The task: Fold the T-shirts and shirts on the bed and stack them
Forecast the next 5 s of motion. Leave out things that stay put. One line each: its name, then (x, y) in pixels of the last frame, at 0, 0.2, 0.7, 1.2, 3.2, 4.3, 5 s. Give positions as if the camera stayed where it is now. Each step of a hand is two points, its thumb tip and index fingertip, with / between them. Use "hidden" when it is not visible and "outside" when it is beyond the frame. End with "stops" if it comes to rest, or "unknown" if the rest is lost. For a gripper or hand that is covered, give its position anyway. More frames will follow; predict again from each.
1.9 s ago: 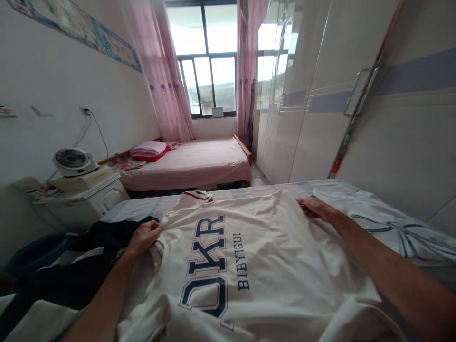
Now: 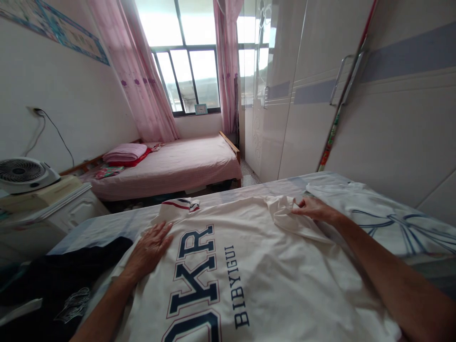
left hand: (169, 237)/(171, 225) (169, 237)/(172, 226) (169, 237)/(171, 226) (168, 237)/(171, 226) (201, 205)/(204, 208) (235, 218)/(234, 208) (229, 221)/(226, 210)

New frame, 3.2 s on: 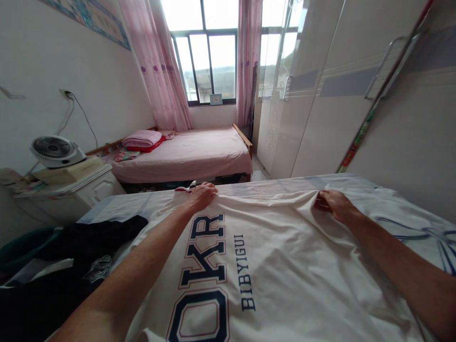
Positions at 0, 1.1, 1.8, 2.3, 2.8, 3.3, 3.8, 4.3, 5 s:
left hand: (214, 195)/(216, 198) (247, 212)/(246, 201) (241, 214)/(238, 203) (239, 214)/(237, 203) (240, 215)/(237, 202) (236, 213)/(234, 202) (191, 236)/(193, 221) stops
right hand: (316, 193)/(316, 195) (292, 197)/(290, 185) (271, 201)/(264, 196) unknown

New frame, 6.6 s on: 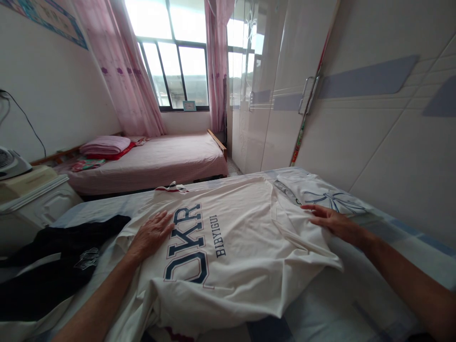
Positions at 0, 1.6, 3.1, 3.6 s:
left hand: (171, 225)/(172, 215) (171, 225)/(172, 215) (173, 189)/(171, 181) (176, 186)/(177, 180)
right hand: (309, 218)/(301, 208) (301, 222)/(301, 224) (237, 225)/(233, 213) (237, 225)/(233, 213)

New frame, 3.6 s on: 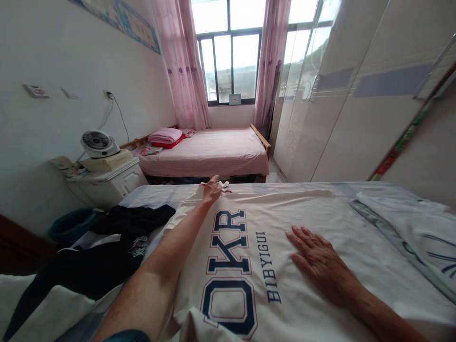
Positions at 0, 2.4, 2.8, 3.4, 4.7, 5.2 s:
white T-shirt with navy lettering and striped cuffs: (285, 266) (287, 263) (285, 263) (290, 269) (284, 243) (282, 151)
left hand: (219, 185)/(220, 179) (179, 227)/(179, 207) (180, 223)/(183, 215) (177, 225)/(179, 215) (171, 199)/(170, 201) (142, 109)/(144, 109)
right hand: (292, 255)/(286, 234) (356, 215)/(353, 207) (357, 221)/(348, 214) (363, 223)/(357, 214) (369, 198)/(367, 198) (418, 117)/(418, 117)

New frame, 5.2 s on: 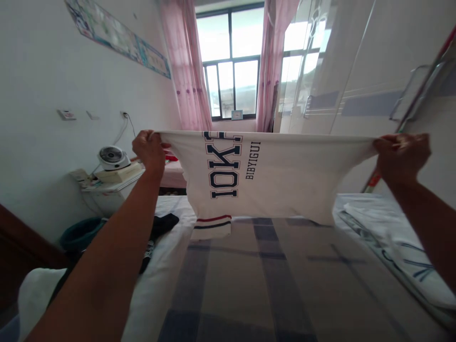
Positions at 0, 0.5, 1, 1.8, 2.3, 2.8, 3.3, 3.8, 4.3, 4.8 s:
white T-shirt with navy lettering and striped cuffs: (267, 169) (261, 241) (264, 252) (266, 255) (265, 251) (265, 250) (265, 250) (265, 250) (265, 247) (260, 243)
left hand: (158, 138)/(159, 136) (153, 262)/(157, 261) (134, 288)/(142, 283) (215, 244)/(223, 240) (224, 242)/(226, 245) (226, 265)/(231, 245) (178, 271)/(186, 252) (182, 235)/(187, 228) (203, 220)/(197, 223) (185, 224)/(187, 222)
right hand: (377, 141)/(380, 140) (387, 266)/(379, 261) (433, 310)/(415, 300) (331, 260)/(324, 242) (331, 263)/(327, 246) (312, 268)/(306, 247) (353, 279)/(335, 252) (304, 243)/(300, 236) (217, 226)/(229, 238) (226, 230)/(224, 229)

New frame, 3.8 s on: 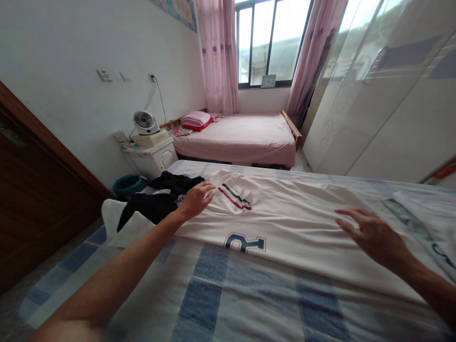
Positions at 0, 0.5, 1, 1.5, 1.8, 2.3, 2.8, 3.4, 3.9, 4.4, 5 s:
white T-shirt with navy lettering and striped cuffs: (285, 221) (286, 220) (284, 215) (282, 218) (285, 219) (286, 219) (288, 218) (287, 221) (287, 221) (281, 223) (286, 231)
left hand: (214, 194)/(217, 189) (230, 185)/(224, 187) (216, 185)/(217, 184) (198, 210)/(206, 212) (223, 209)/(229, 205) (231, 217)/(227, 199) (231, 219)/(231, 205) (231, 219)/(230, 203) (224, 190)/(222, 186) (233, 172)/(225, 174) (209, 194)/(214, 195)
right hand: (338, 220)/(332, 214) (245, 192)/(254, 205) (254, 197)/(252, 195) (255, 230)/(245, 228) (242, 226)/(240, 213) (253, 220)/(253, 224) (255, 215)/(253, 217) (241, 234)/(240, 214) (313, 191)/(312, 185) (347, 189)/(343, 188) (385, 217)/(379, 217)

